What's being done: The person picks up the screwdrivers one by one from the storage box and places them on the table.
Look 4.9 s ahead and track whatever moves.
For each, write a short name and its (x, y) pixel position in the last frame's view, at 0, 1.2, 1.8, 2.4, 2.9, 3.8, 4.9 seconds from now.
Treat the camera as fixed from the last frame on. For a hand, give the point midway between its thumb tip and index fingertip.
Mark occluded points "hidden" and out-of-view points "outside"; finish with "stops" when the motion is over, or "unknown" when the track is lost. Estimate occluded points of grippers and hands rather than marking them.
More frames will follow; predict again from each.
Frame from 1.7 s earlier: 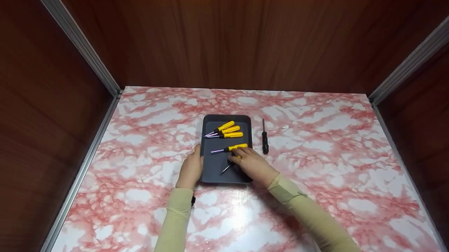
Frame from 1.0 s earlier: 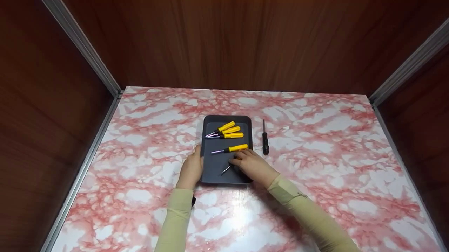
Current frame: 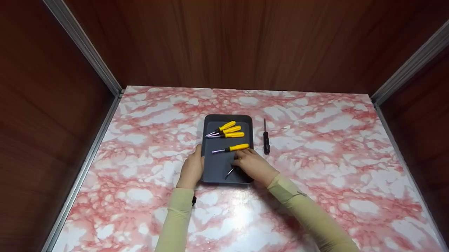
yellow-handled screwdriver: (235, 166) (235, 165) (235, 165) (235, 165) (235, 163) (238, 156) (252, 146)
right hand: (239, 161) (240, 160) (238, 161) (239, 161) (239, 159) (243, 153) (256, 145)

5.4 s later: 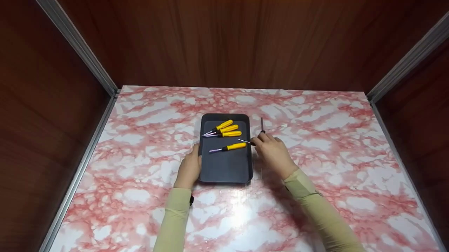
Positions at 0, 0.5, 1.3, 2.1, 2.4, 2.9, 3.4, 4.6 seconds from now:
yellow-handled screwdriver: (255, 144) (259, 143) (266, 140) (276, 138) stops
right hand: (257, 142) (261, 139) (271, 136) (277, 135) (278, 134) stops

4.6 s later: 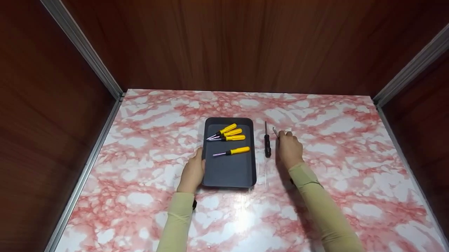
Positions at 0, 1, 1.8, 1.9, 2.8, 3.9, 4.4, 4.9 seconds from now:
right hand: (283, 135) (283, 140) (284, 146) (285, 146) (283, 140) (276, 143) (271, 142) (262, 142)

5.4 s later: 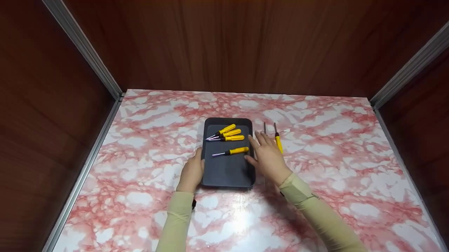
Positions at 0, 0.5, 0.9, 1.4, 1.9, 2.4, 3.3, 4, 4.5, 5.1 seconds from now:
right hand: (250, 144) (240, 149) (237, 153) stops

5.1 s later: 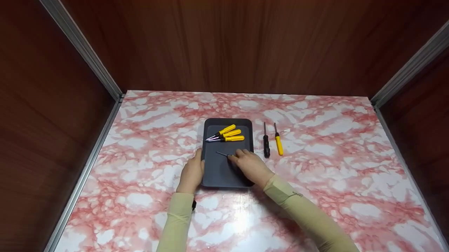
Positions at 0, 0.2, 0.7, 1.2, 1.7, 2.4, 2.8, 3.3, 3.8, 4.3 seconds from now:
yellow-handled screwdriver: (233, 157) (233, 157) (233, 157) (233, 156) (235, 152) (238, 148) (244, 145) (249, 142) (257, 140) (267, 139)
right hand: (236, 157) (236, 156) (237, 156) (237, 155) (238, 152) (244, 148) (248, 145) (254, 143) (262, 141) (269, 141)

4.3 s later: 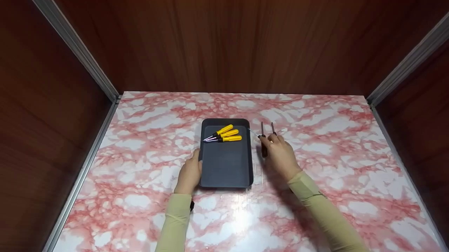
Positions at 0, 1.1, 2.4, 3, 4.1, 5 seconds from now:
yellow-handled screwdriver: (265, 139) (284, 138) (290, 139) stops
right hand: (266, 140) (284, 138) (290, 137) stops

